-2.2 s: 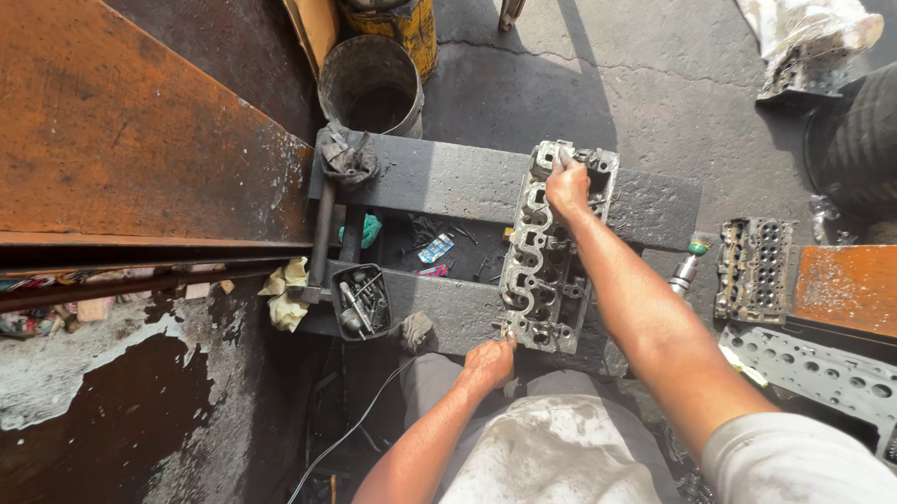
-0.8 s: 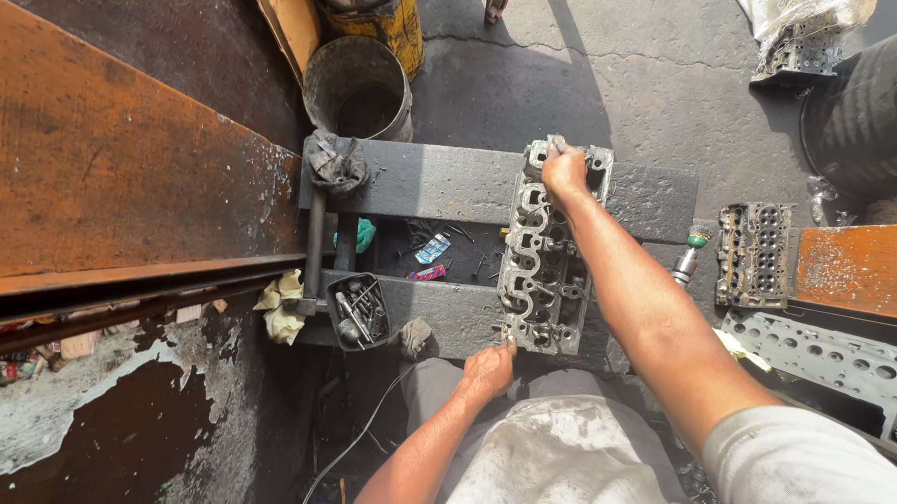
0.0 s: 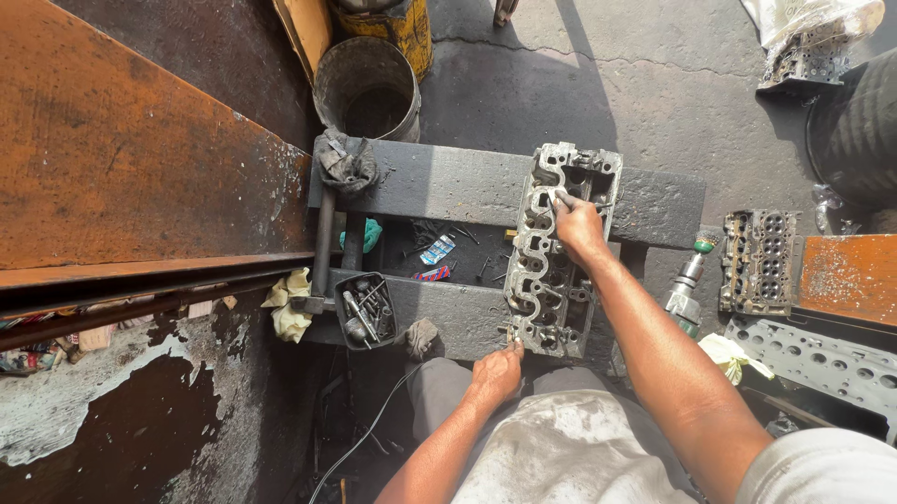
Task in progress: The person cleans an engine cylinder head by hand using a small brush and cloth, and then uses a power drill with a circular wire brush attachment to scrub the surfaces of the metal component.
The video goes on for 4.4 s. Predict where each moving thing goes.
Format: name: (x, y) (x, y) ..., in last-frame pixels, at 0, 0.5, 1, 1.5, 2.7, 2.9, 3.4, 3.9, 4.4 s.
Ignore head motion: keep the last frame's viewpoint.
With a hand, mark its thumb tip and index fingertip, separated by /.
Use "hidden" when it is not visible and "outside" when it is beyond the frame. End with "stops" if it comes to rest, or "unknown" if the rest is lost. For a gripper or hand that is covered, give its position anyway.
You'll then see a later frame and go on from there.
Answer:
flat metal scraper: (563, 199) (559, 200) (547, 208) (546, 202) (582, 262) (555, 287) (595, 377) outside (608, 496)
left hand: (506, 362)/(518, 337) (507, 360)/(519, 337) (507, 364)/(518, 341) (505, 364)/(515, 344) (492, 378)/(510, 350) (475, 383)/(477, 350) (517, 259)/(525, 246) (538, 209)/(531, 213) (530, 228)/(532, 231)
right hand: (555, 195)/(554, 186) (553, 204)/(553, 196) (540, 212)/(541, 202) (537, 204)/(541, 194) (572, 273)/(571, 260) (549, 303)/(558, 276) (593, 399)/(609, 367) outside/(630, 498) outside/(620, 488)

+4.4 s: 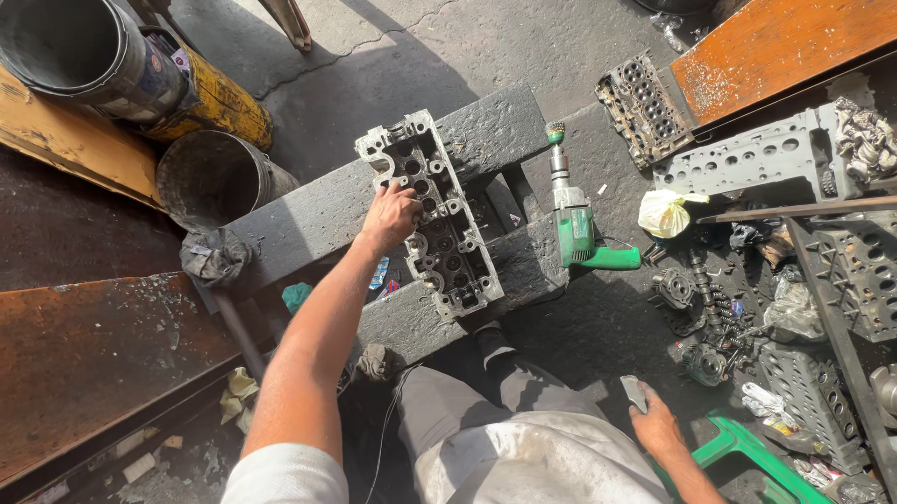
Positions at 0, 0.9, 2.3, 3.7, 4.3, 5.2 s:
flat metal scraper: (634, 392) (628, 396) (432, 250) (414, 223) (453, 278) (483, 371)
small dark metal part: hidden (345, 197) (380, 406) outside outside hidden
left hand: (410, 213)/(415, 214) (346, 196)/(352, 200) (390, 404)/(374, 399) outside outside (461, 355)/(471, 355)
right hand: (630, 407)/(641, 379) (624, 410)/(634, 383) (435, 263)/(429, 258) (412, 253)/(415, 240) (451, 305)/(448, 284) (499, 409)/(483, 382)

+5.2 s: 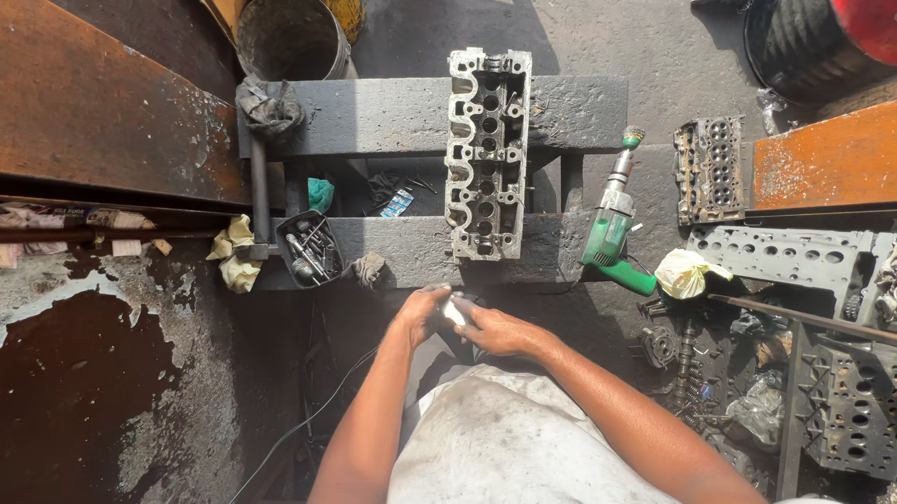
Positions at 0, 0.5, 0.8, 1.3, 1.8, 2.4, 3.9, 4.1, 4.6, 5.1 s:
green power drill with wire brush: (610, 228) (604, 219) (614, 219) (613, 214) (621, 219) (616, 271) (486, 398) (509, 401) (528, 394) (532, 393)
flat metal scraper: (453, 309) (379, 269) (385, 263) (396, 254) stops
small dark metal part: hidden hidden (412, 225) (452, 225) (496, 225) hidden hidden hidden hidden hidden
left hand: (441, 284)/(448, 290) (398, 266)/(382, 261) (424, 230)/(407, 218) (518, 183)/(516, 187) (503, 225)/(490, 230) (440, 284)/(431, 279) (492, 309)/(483, 303) (504, 307)/(493, 300) (513, 297)/(503, 298) (514, 296)/(506, 297)
right hand: (462, 327)/(456, 305) (588, 273)/(615, 243) (600, 274)/(632, 235) (606, 268)/(630, 232) (599, 269)/(639, 225) (598, 326)/(641, 281) (514, 454)/(518, 372) (536, 451)/(536, 370) (554, 437)/(552, 362) (555, 434)/(554, 360)

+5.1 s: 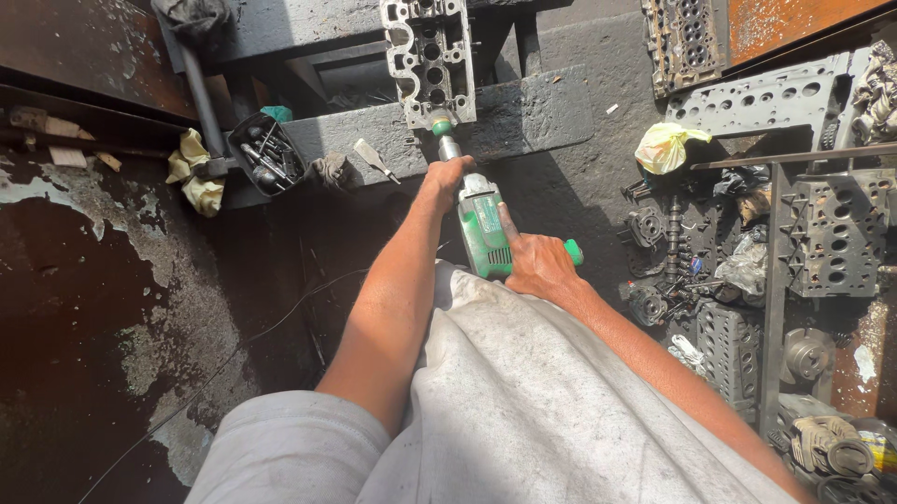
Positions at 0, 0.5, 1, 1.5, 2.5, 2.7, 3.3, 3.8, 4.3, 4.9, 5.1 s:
green power drill with wire brush: (484, 227) (482, 230) (475, 229) (436, 224) (408, 224) (411, 238) (393, 216) (394, 216) (414, 227) (419, 222) (441, 236)
left hand: (472, 162)/(467, 170) (469, 167)/(462, 177) (465, 166)/(460, 175) (433, 160)/(432, 167) (416, 158)/(419, 165) (415, 170)/(417, 178) (408, 151)/(412, 159) (408, 155)/(410, 162) (418, 164)/(418, 171) (418, 157)/(416, 164) (434, 168)/(432, 177)
right hand: (516, 274)/(507, 200) (514, 275)/(506, 204) (506, 277)/(496, 203) (467, 270)/(454, 195) (428, 273)/(417, 192) (428, 282)/(415, 201) (408, 267)/(403, 185) (409, 269)/(405, 187) (433, 280)/(424, 198) (445, 273)/(435, 194) (473, 285)/(460, 207)

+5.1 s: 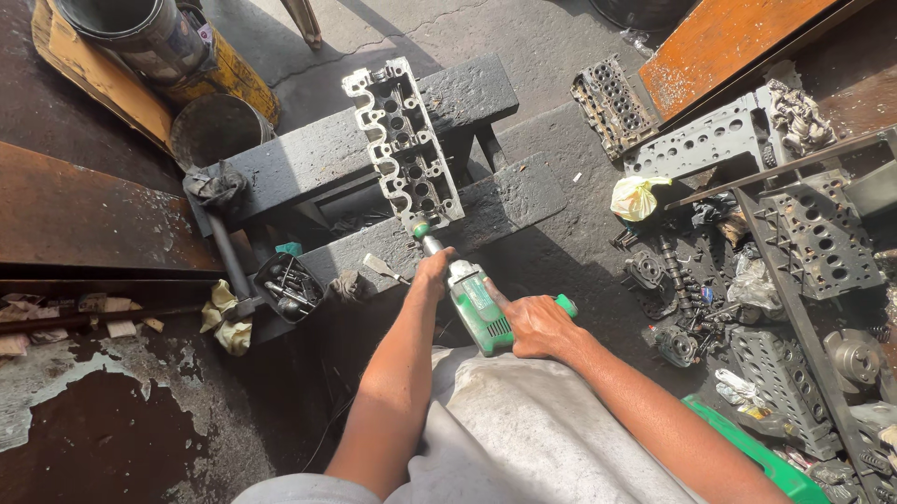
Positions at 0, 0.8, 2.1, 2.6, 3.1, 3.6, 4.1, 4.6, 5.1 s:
green power drill with wire brush: (478, 305) (522, 285) (519, 274) (520, 207) (501, 191) (507, 178) (523, 163) (510, 142) (509, 131)
left hand: (454, 249)/(453, 257) (493, 232)/(487, 244) (494, 222)/(493, 231) (487, 185)/(511, 188) (475, 180)/(498, 179) (475, 168)/(498, 167) (490, 165)/(510, 154) (472, 144)/(494, 137) (474, 136)/(492, 134)
right hand: (523, 339)/(492, 273) (572, 318)/(538, 252) (569, 306)/(535, 238) (542, 238)/(535, 213) (521, 211)/(515, 194) (532, 196)/(523, 180) (559, 164)/(545, 156) (545, 146)/(523, 136) (537, 133)/(525, 125)

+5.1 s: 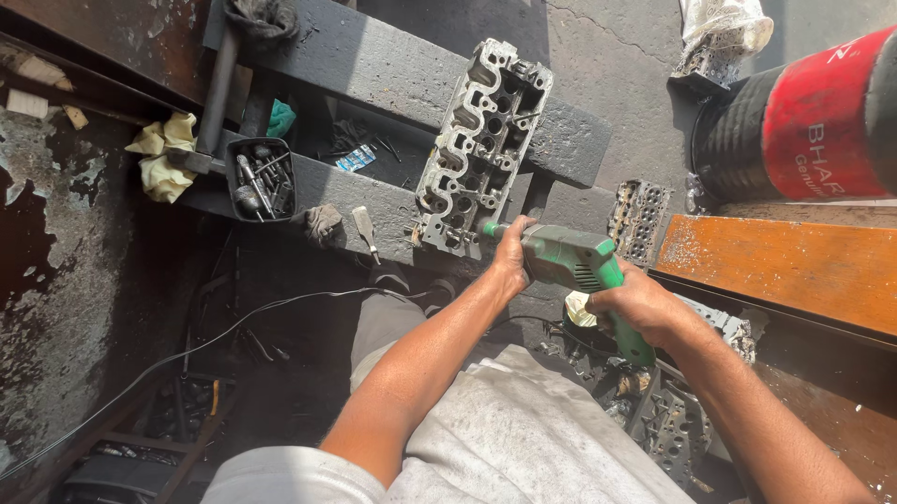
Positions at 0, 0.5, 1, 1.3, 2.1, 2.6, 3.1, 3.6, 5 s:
green power drill with wire brush: (565, 256) (572, 239) (561, 215) (557, 218) (582, 194) (592, 176) (580, 167) (577, 166) (607, 112)
left hand: (531, 218)/(546, 226) (534, 203)/(548, 213) (527, 180)/(546, 189) (519, 183)/(536, 191) (546, 161)/(560, 172) (556, 145)/(571, 156) (544, 139)/(570, 149) (546, 140)/(568, 153) (574, 91)/(591, 107)
right hand: (590, 306)/(586, 278) (594, 284)/(591, 266) (582, 260)/(577, 229) (583, 259)/(578, 235) (604, 231)/(605, 218) (612, 212)/(612, 198) (599, 204)/(597, 189) (599, 201)/(596, 185) (633, 144)/(627, 128)

